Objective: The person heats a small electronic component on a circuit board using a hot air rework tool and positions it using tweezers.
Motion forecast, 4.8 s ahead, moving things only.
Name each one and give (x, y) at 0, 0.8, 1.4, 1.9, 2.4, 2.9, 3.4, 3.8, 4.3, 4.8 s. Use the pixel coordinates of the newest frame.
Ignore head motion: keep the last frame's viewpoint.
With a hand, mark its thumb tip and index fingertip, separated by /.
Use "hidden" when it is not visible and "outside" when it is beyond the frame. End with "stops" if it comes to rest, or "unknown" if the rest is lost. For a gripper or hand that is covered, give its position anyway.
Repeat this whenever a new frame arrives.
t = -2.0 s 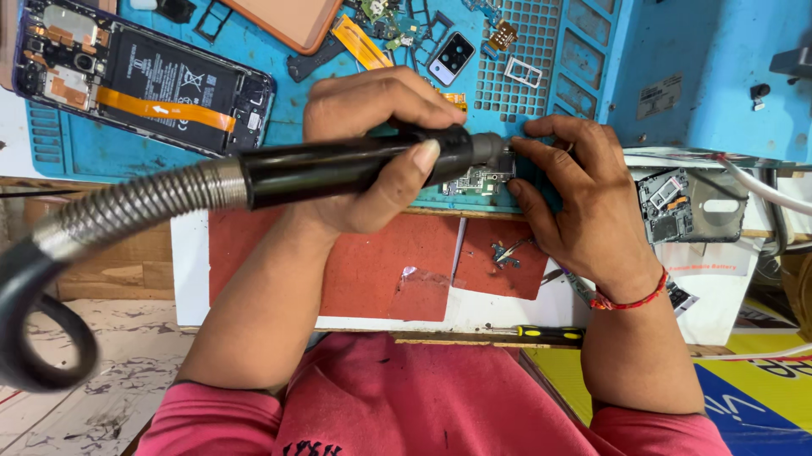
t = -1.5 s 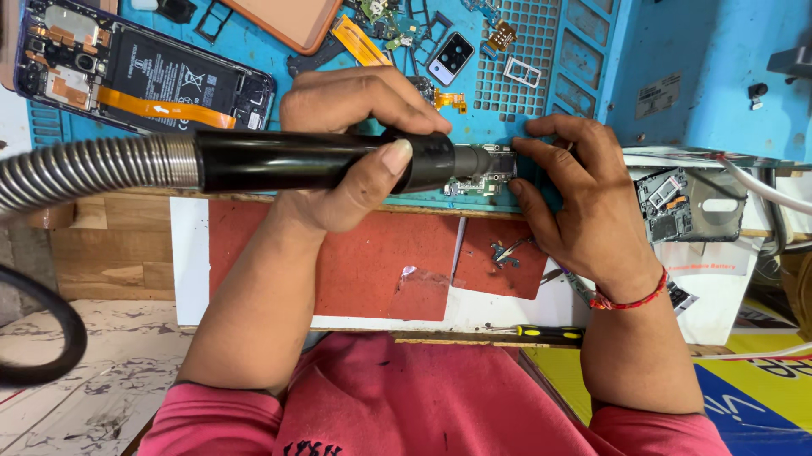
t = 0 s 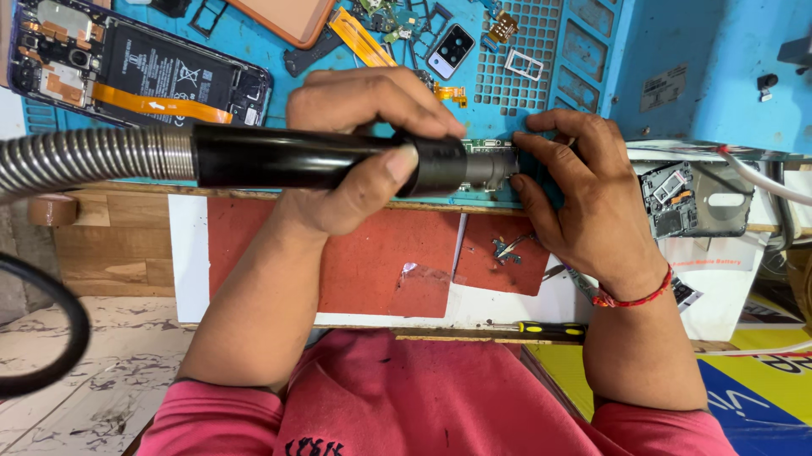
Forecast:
black hot air rework handpiece: (324, 160) (328, 157) (329, 157) (335, 157) (333, 157) (331, 154) (337, 177) (353, 185) (344, 185) (341, 188)
left hand: (411, 164)/(429, 130) (418, 161)/(431, 131) (417, 158)/(430, 128) (426, 153)/(435, 124) (423, 157)/(429, 128) (423, 157)/(432, 128) (422, 192)/(436, 155) (432, 199)/(440, 159) stops

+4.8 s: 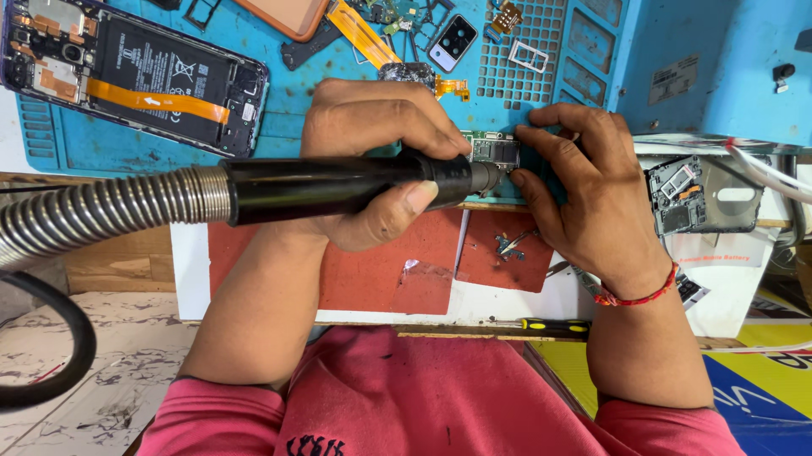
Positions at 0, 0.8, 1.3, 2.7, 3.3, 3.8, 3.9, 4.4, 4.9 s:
black hot air rework handpiece: (340, 186) (337, 187) (335, 186) (326, 167) (330, 168) (335, 166) (343, 164) (344, 174) (339, 170)
left hand: (431, 196)/(439, 153) (427, 202)/(437, 159) (427, 202)/(437, 159) (417, 169)/(428, 124) (419, 166)/(431, 129) (420, 159)/(431, 126) (425, 160)/(437, 126) (428, 174)/(437, 137) (424, 167)/(431, 129)

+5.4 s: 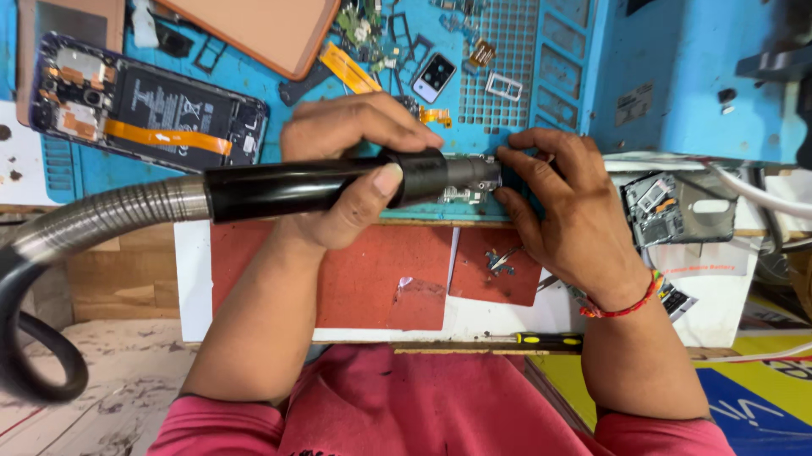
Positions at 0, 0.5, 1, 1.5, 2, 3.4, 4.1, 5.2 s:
black hot air rework handpiece: (321, 185) (311, 185) (306, 178) (312, 179) (318, 183) (311, 180) (309, 186) (316, 193)
left hand: (393, 186)/(409, 150) (386, 181)/(410, 151) (382, 173)/(406, 146) (388, 175)/(409, 150) (396, 169)/(412, 144) (387, 178)/(405, 148) (392, 182)/(410, 155) (393, 195)/(414, 165)

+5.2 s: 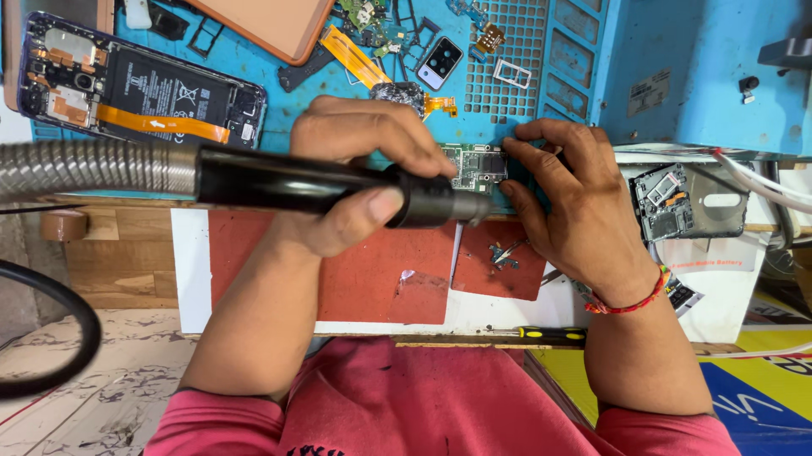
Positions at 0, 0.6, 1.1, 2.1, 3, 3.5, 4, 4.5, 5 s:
black hot air rework handpiece: (320, 187) (329, 184) (324, 193) (323, 181) (317, 182) (319, 174) (314, 185) (315, 161) (316, 168)
left hand: (399, 190)/(419, 159) (405, 188)/(425, 155) (404, 190)/(418, 158) (399, 185)/(415, 148) (394, 175)/(415, 139) (393, 169)/(416, 137) (388, 171)/(405, 144) (384, 155)/(406, 133) (377, 164)/(398, 138)

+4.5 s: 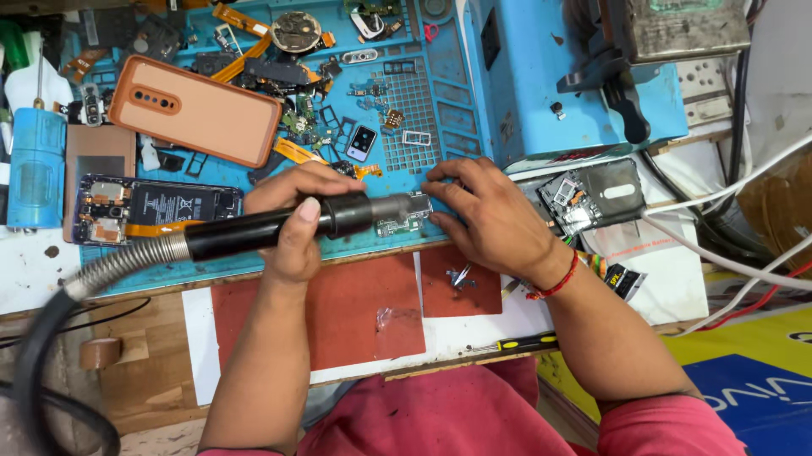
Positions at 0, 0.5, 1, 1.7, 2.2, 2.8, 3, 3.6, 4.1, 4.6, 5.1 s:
black hot air rework handpiece: (273, 228) (275, 233) (263, 218) (285, 242) (275, 232) (274, 229) (275, 234) (276, 229) (279, 234) stops
left hand: (316, 213)/(340, 195) (314, 220)/(337, 199) (305, 203)/(331, 185) (329, 230)/(352, 206) (316, 220)/(345, 200) (319, 217)/(341, 196) (322, 220)/(347, 201) (320, 216)/(343, 197) (322, 219)/(345, 197) (330, 220)/(353, 200) (327, 219)/(352, 201)

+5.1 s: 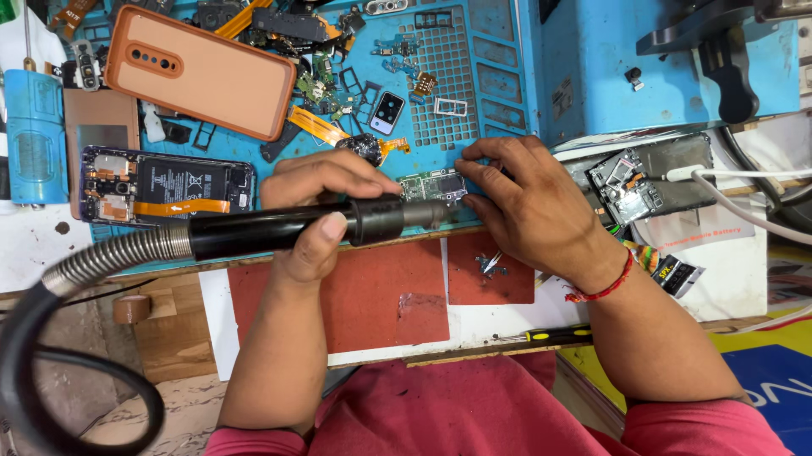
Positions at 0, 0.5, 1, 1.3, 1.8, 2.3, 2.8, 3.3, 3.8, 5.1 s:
black hot air rework handpiece: (292, 228) (295, 227) (297, 223) (301, 226) (305, 224) (290, 209) (275, 229) (267, 236) (277, 241) (268, 225)
left hand: (342, 215)/(370, 190) (349, 215)/(373, 188) (349, 213)/(372, 184) (350, 212)/(372, 186) (360, 213)/(376, 183) (334, 201)/(361, 181) (319, 214)/(349, 189) (311, 217)/(345, 195) (318, 230)/(355, 206) (315, 217)/(347, 192)

